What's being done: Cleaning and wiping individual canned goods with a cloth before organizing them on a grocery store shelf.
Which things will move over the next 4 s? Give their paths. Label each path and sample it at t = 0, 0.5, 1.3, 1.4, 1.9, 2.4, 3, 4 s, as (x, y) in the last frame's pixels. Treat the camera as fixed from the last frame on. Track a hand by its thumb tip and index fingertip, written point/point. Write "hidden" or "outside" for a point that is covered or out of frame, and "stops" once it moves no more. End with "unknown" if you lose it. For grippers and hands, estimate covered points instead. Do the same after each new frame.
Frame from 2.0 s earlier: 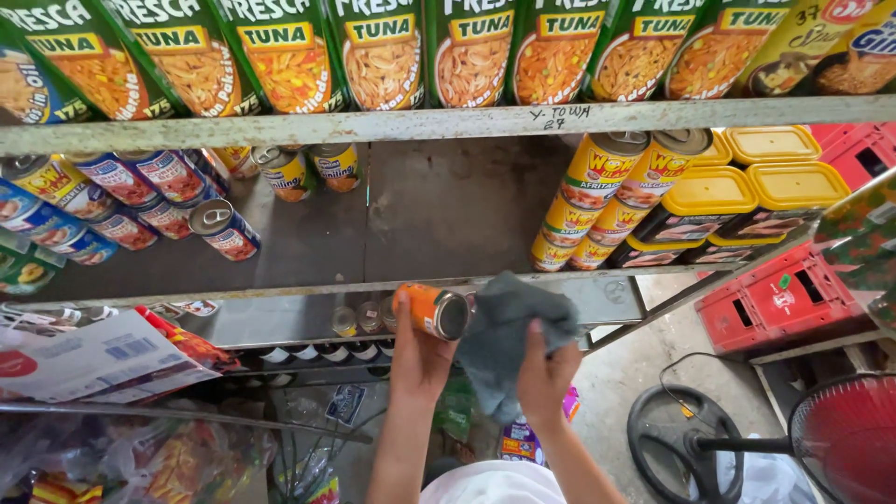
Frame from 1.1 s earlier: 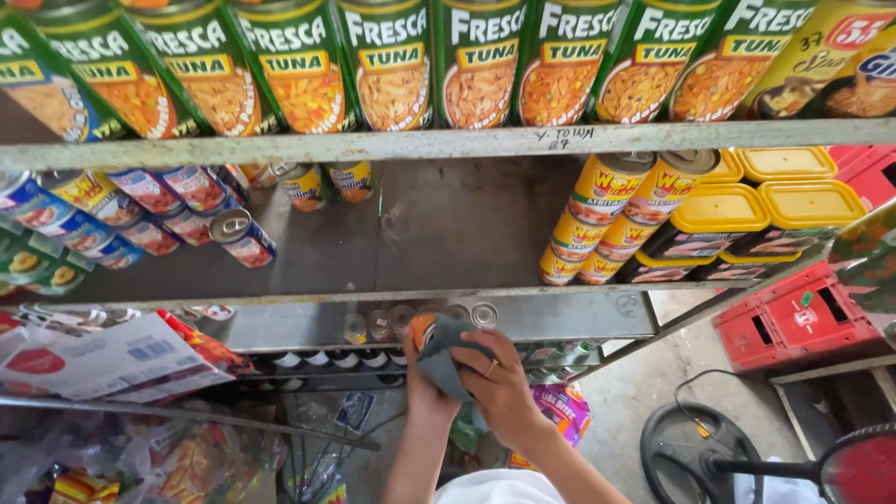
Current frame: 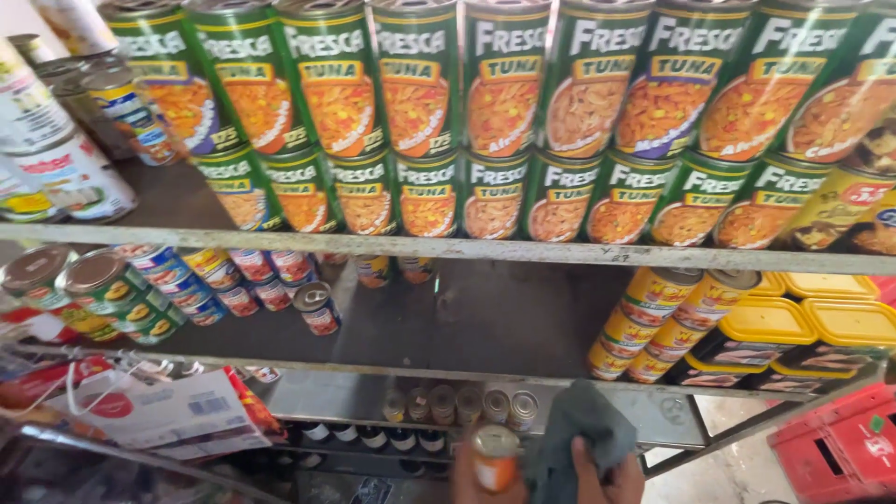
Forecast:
blue-gray cloth: (577, 437) (537, 475) (545, 449) (523, 457) (564, 445) (513, 406) (524, 475) (577, 452)
yellow-orange Wow Ulam can: (494, 459) (519, 497) (517, 463) (506, 476) (498, 441) (487, 435) (471, 425) (579, 347)
left hand: (505, 466)/(481, 431) outside (550, 466)/(533, 445) (545, 469)/(528, 442) (513, 441)/(499, 417) (461, 419)/(490, 407) (441, 413)/(469, 403) (574, 365)/(566, 327)
right hand: (571, 443)/(588, 417) (548, 494)/(544, 464) (533, 457)/(543, 453) (516, 471)/(523, 460) (618, 421)/(586, 423) (506, 430)/(524, 381) (558, 421)/(548, 425) (584, 401)/(597, 359)

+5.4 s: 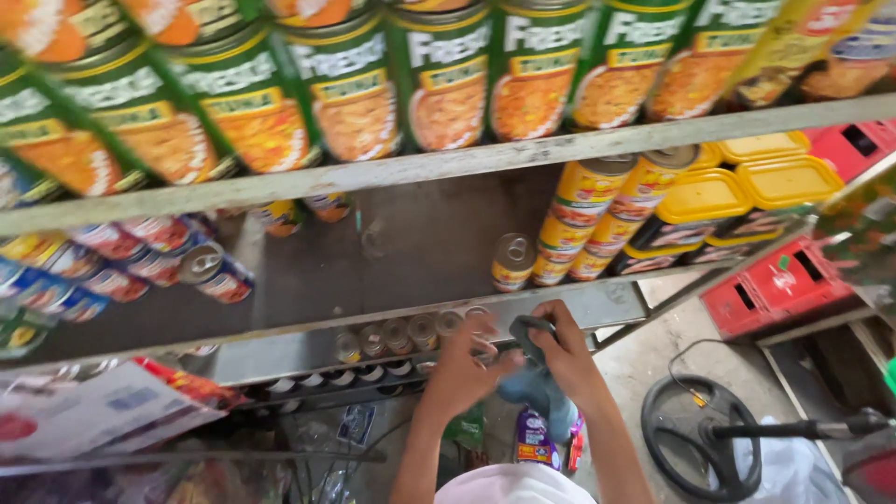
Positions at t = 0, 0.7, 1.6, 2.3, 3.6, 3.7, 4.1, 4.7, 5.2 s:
blue-gray cloth: (536, 375) (481, 358) (351, 391) (98, 393) (281, 388) (288, 376) (322, 412) (320, 447) (329, 427)
yellow-orange Wow Ulam can: (49, 256) (49, 256) (49, 256) (49, 256) (295, 383) (308, 388) (330, 419) (317, 406) (330, 402)
left hand: (514, 352)/(489, 312) (459, 355)/(457, 357) (291, 350)/(303, 344) (14, 331)/(6, 319) (301, 388)/(267, 353) (310, 389)/(284, 361) (327, 418)/(309, 382) (315, 416)/(292, 376) (322, 422)/(297, 375)
right hand: (534, 329)/(535, 319) (512, 335)/(506, 302) (362, 352)/(365, 336) (19, 326)/outside (305, 363)/(316, 333) (294, 394)/(299, 362) (322, 403)/(317, 383) (328, 439)/(312, 419) (346, 409)/(324, 381)

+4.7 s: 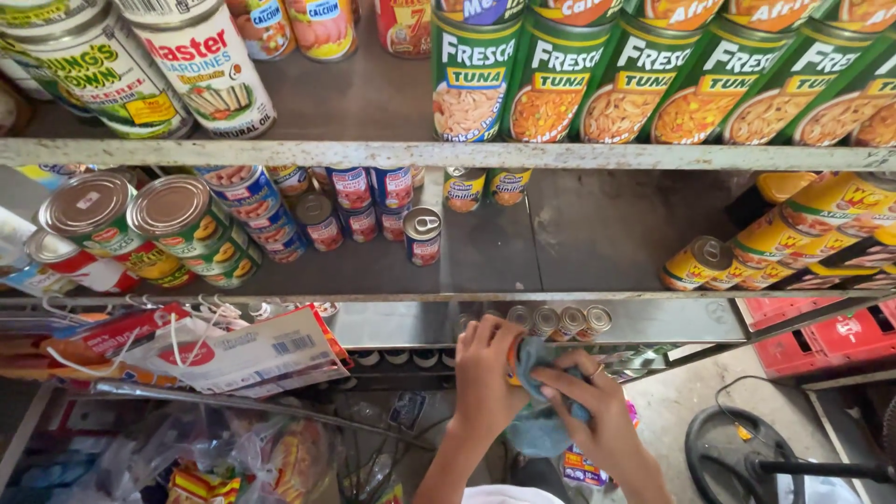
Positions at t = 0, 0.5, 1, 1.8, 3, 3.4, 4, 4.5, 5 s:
blue-gray cloth: (543, 399) (556, 381) (533, 401) (542, 407) (530, 381) (549, 345) (582, 359) (609, 359) (606, 329)
yellow-orange Wow Ulam can: (518, 364) (528, 363) (510, 366) (494, 364) (508, 367) (510, 357) (546, 363) (579, 375) (580, 354)
left hand: (535, 371)/(523, 331) (533, 378)/(526, 332) (524, 368)/(513, 333) (528, 374)/(502, 344) (503, 346)/(503, 338) (540, 363)/(513, 340) (534, 347)/(536, 342) (626, 398)/(588, 351) (541, 323)/(571, 324)
right hand: (547, 393)/(538, 373) (570, 369)/(555, 340) (525, 386)/(522, 370) (542, 396)/(535, 377) (549, 361)/(550, 327) (561, 358)/(553, 325) (598, 368)/(594, 339) (634, 374)/(615, 355) (624, 355)/(630, 318)

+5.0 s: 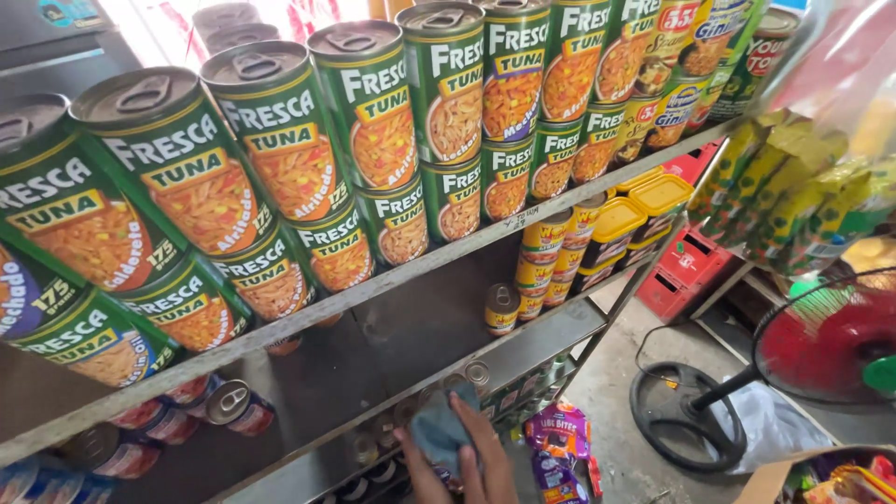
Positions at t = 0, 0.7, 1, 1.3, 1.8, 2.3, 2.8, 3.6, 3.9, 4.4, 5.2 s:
blue-gray cloth: (442, 424) (454, 379) (435, 407) (437, 412) (421, 473) (440, 465) (487, 440) (453, 436) (464, 436) (447, 395) (453, 422)
yellow-orange Wow Ulam can: (443, 452) (441, 420) (411, 376) (408, 393) (384, 444) (387, 442) (435, 436) (431, 430) (442, 421) (436, 433) (457, 451)
left hand: (413, 428)/(446, 410) (394, 406)/(431, 382) (377, 385)/(419, 371) (370, 397)/(408, 375) (348, 457)/(387, 428) (350, 452)/(392, 416) (405, 421)/(428, 404) (421, 416)/(426, 400) (409, 421)/(425, 399) (477, 452)/(435, 395) (470, 453)/(447, 403)
right hand: (465, 443)/(460, 400) (465, 392)/(450, 351) (445, 441)/(426, 415) (455, 445)/(434, 416) outside/(417, 490) (462, 493)/(423, 474) (494, 408)/(484, 379) (464, 399)/(451, 373) (467, 399)/(461, 365) (469, 396)/(451, 372) (480, 395)/(448, 403)

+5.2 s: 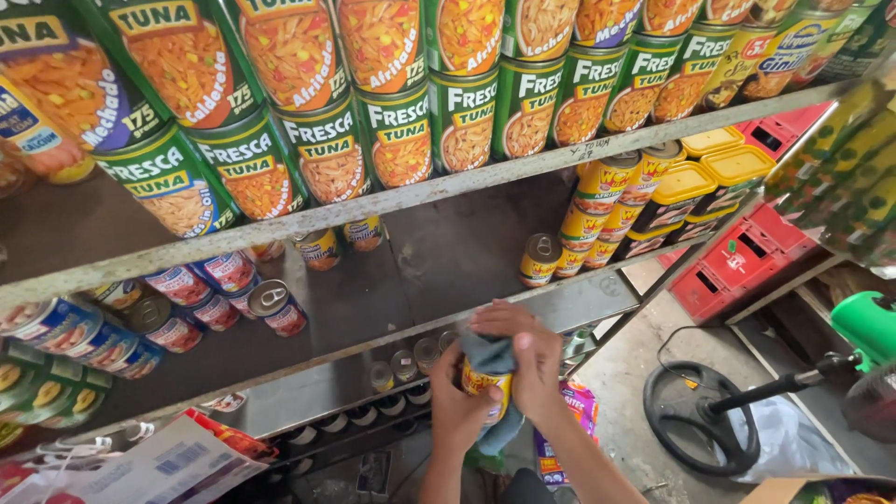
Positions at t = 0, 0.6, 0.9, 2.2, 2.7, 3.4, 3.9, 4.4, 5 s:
blue-gray cloth: (490, 356) (478, 333) (494, 387) (442, 345) (478, 407) (480, 407) (433, 386) (445, 409) (467, 410)
yellow-orange Wow Ulam can: (486, 388) (479, 373) (486, 375) (437, 367) (459, 359) (448, 357) (419, 351) (426, 355) (448, 343)
left hand: (500, 390)/(481, 343) (470, 349)/(474, 340) (464, 344)/(477, 357) (396, 341)/(426, 328) (433, 342)/(448, 332) (421, 340)/(442, 326) (389, 348)/(436, 339) (390, 348)/(442, 343) (414, 335)/(458, 325)
right hand: (523, 333)/(486, 339) (502, 322)/(490, 323) (521, 303)/(492, 315) (458, 361)/(443, 324) (475, 337)/(462, 304) (478, 352)/(458, 327) (455, 414)/(432, 387) (462, 417)/(440, 399) (482, 408)/(460, 392)

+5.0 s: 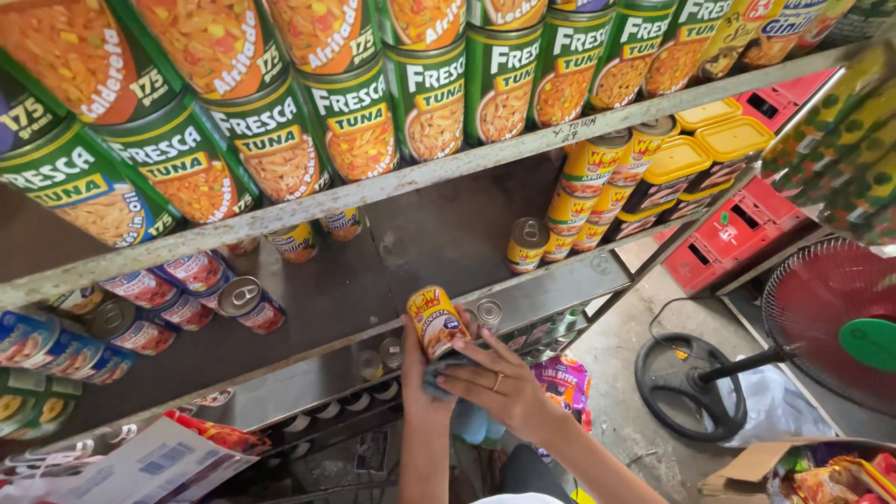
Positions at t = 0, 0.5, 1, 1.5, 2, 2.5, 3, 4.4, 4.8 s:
blue-gray cloth: (455, 392) (534, 371) (565, 322) (576, 328) (567, 320) (556, 333) (439, 377) (416, 336) (434, 358)
yellow-orange Wow Ulam can: (437, 323) (492, 298) (546, 225) (545, 212) (545, 210) (538, 212) stops
blue and red pull-tab can: (252, 305) (252, 305) (252, 305) (252, 305) (252, 305) (252, 305) (252, 305) (405, 342) (402, 352)
left hand: (401, 316)/(447, 305) (503, 299)/(486, 278) (558, 242)/(531, 209) (556, 226)/(526, 196) (552, 234)/(526, 203) (536, 308)/(521, 270) (451, 372)/(445, 358) (429, 343)/(400, 310) (427, 356)/(396, 322)
right hand: (471, 389)/(448, 374) (519, 322)/(518, 290) (559, 258)/(572, 228) (568, 249)/(571, 220) (569, 251)/(572, 222) (554, 268)/(565, 267) (432, 340)/(428, 315) (427, 330)/(418, 302) (457, 353)/(417, 341)

